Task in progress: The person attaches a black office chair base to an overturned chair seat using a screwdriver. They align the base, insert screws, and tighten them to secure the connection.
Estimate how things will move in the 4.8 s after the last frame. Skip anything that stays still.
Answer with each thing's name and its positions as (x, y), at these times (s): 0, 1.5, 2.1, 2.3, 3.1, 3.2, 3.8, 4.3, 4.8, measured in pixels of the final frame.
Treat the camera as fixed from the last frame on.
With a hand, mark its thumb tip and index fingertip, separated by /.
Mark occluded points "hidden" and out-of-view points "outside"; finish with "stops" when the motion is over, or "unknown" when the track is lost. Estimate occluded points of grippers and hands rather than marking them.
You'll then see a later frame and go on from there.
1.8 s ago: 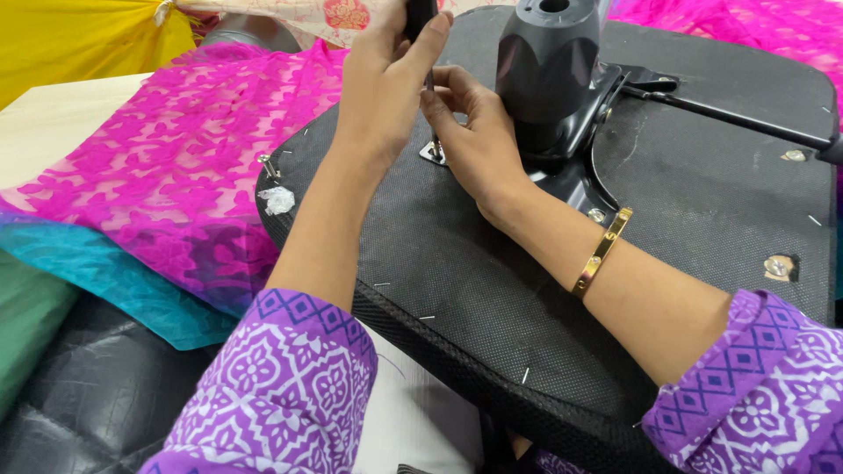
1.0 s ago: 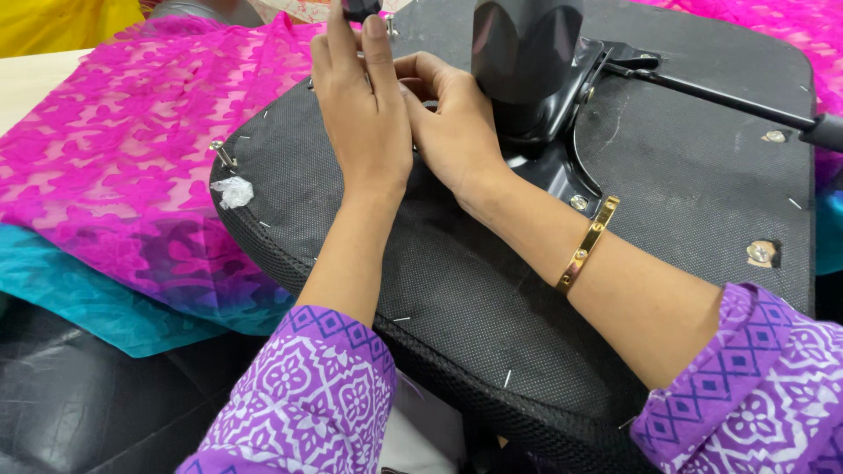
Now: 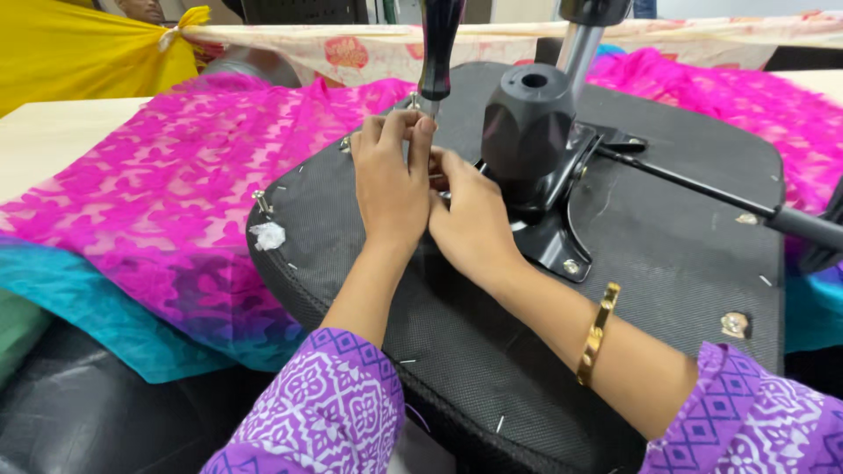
black-handled screwdriver: (435, 87) (434, 86) (436, 72) (426, 75) (416, 89) (421, 92) stops
left hand: (426, 118)/(419, 120) (441, 146)/(433, 136) (443, 144)/(427, 128) (435, 142)/(416, 124) (430, 128)/(432, 117) (438, 129)/(432, 119) (432, 128)/(427, 115) (433, 129)/(435, 111) (438, 130)/(438, 115)
right hand: (422, 181)/(421, 144) (428, 5)/(442, 9) (413, 101)/(451, 80) (419, 99)/(418, 57) (417, 83)/(410, 45) (412, 86)/(415, 55) (421, 83)/(421, 61) (417, 81)/(415, 53) (419, 86)/(404, 57)

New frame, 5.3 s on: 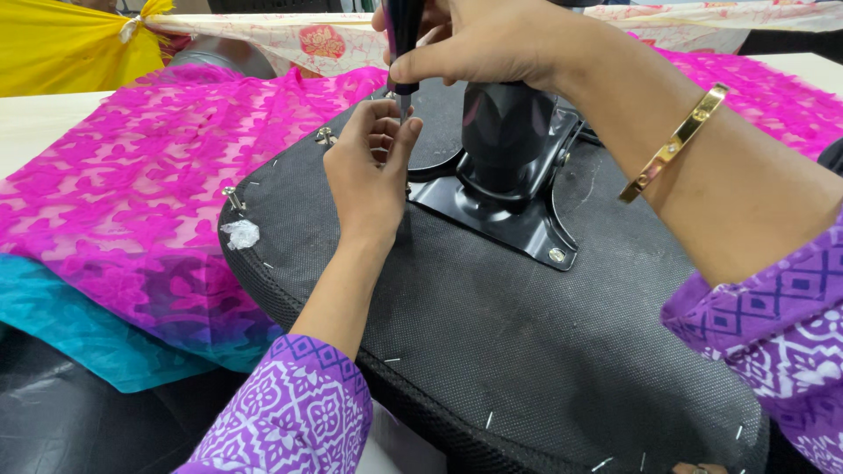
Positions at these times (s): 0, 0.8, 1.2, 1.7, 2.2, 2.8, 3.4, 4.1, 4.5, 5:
left hand: (418, 119)/(402, 113) (422, 115)/(409, 110) (414, 113)/(409, 104) (417, 116)/(403, 103) (414, 116)/(408, 103) (422, 122)/(410, 107) (413, 117)/(391, 96) stops
right hand: (396, 77)/(398, 49) (384, 89)/(417, 65) (398, 69)/(399, 60) (399, 75)/(402, 59) (394, 73)/(403, 61) (386, 81)/(411, 68) (402, 77)/(407, 61) (399, 72)/(408, 59) (391, 76)/(405, 71) (386, 80)/(388, 64)

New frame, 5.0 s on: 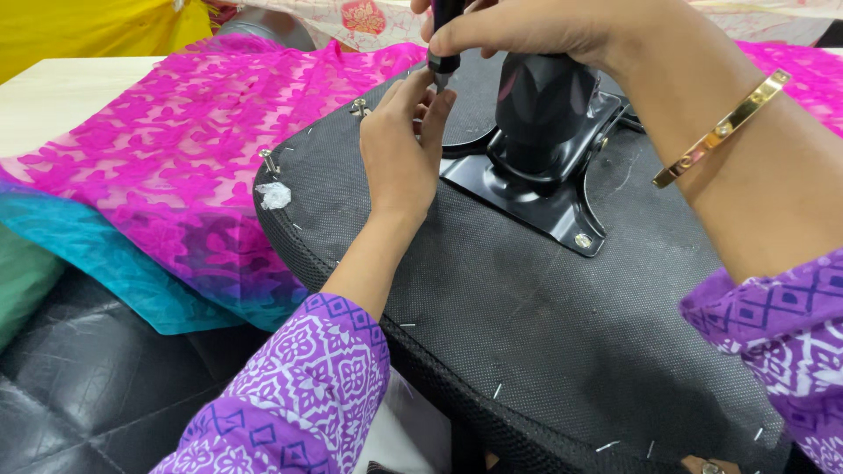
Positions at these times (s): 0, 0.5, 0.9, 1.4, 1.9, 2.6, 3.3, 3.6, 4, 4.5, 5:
black-handled screwdriver: (443, 62) (443, 64) (446, 60) (436, 55) (441, 48) (438, 56) (433, 60) (431, 56) (429, 42) (442, 48) (412, 50)
left hand: (453, 89)/(436, 69) (448, 90)/(444, 81) (451, 90)/(435, 84) (443, 88)/(439, 86) (446, 97)/(444, 83) (446, 97)/(445, 88) (443, 104)/(439, 86) (444, 104)/(439, 87) (446, 107)/(444, 88) (448, 116)/(449, 105) (431, 123)/(430, 97)
right hand: (430, 45)/(432, 29) (431, 56)/(459, 47) (423, 50)/(451, 45) (439, 33)/(455, 38) (429, 49)/(452, 48) (430, 44)/(441, 40) (416, 36)/(452, 23) (412, 48)/(438, 34) outside/(432, 17) outside (412, 82)/(429, 8)

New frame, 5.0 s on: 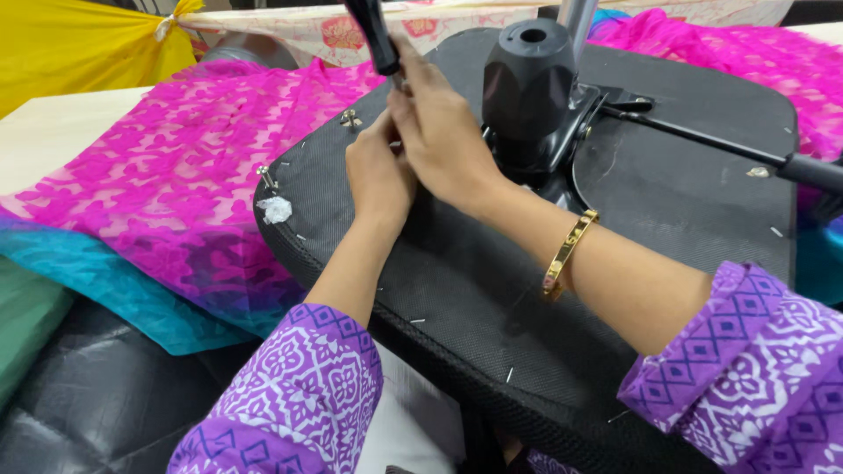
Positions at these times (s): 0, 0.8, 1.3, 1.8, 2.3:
black-handled screwdriver: (387, 63) (397, 76) (411, 69) (413, 68) (425, 92)
left hand: (411, 129)/(408, 106) (405, 111)/(391, 109) (411, 26)/(379, 47) (409, 39)/(396, 42) (445, 39)/(407, 49)
right hand: (390, 93)/(399, 24) (406, 106)/(395, 104) (412, 101)/(399, 108) (408, 105)/(402, 117) (415, 104)/(408, 114)

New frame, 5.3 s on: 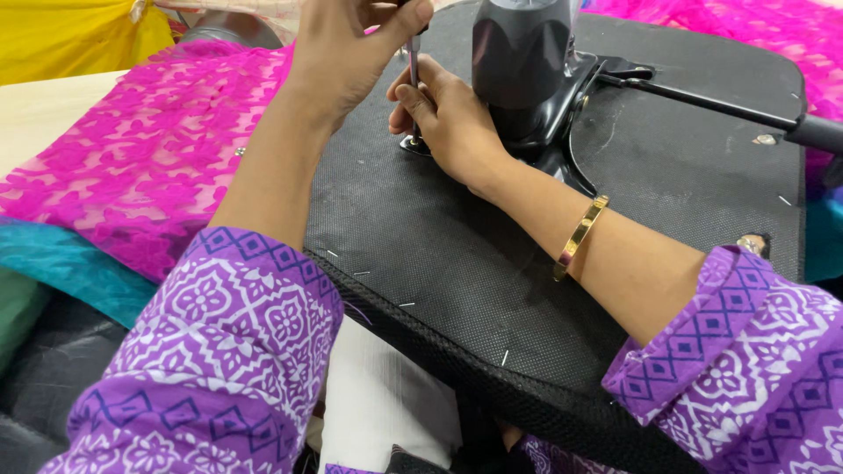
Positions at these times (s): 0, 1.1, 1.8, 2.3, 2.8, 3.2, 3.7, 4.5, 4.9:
black-handled screwdriver: (414, 39) (427, 60) hidden hidden (428, 57) (416, 52) hidden hidden (424, 49)
left hand: (429, 3)/outside (420, 1)/(441, 42) (428, 10)/(426, 52) (420, 11)/(403, 36) (418, 16)/(410, 46) (402, 9)/(408, 51) (422, 13)/(400, 41) (422, 23)/(406, 37) (415, 21)/(409, 51)
right hand: (401, 86)/(400, 99) (415, 91)/(416, 87) (418, 96)/(416, 99) (415, 99)/(422, 86) (415, 89)/(412, 64) (406, 84)/(403, 78) (405, 88)/(412, 85) (415, 96)/(412, 77) (412, 85)/(409, 77)

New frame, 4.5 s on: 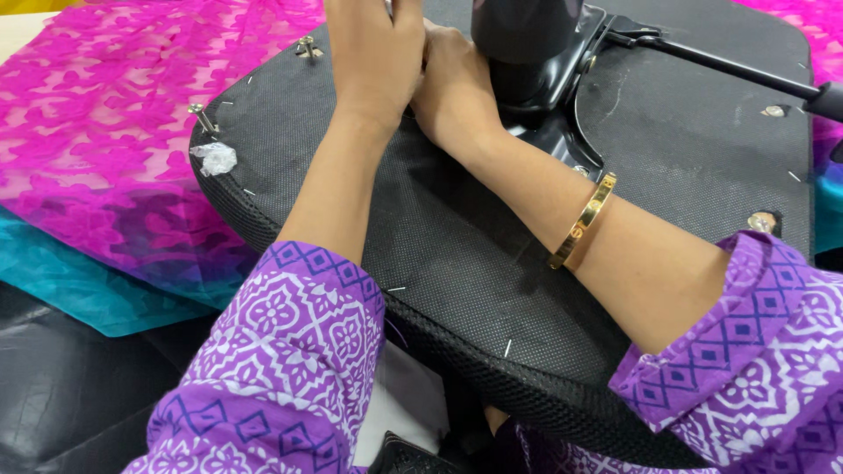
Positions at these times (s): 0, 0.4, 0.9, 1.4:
left hand: outside outside/(396, 14) outside/(389, 6) outside/(403, 15)
right hand: (402, 66)/(399, 45) (399, 53)/(396, 45) (394, 52)/(398, 58) (408, 81)/(420, 87)

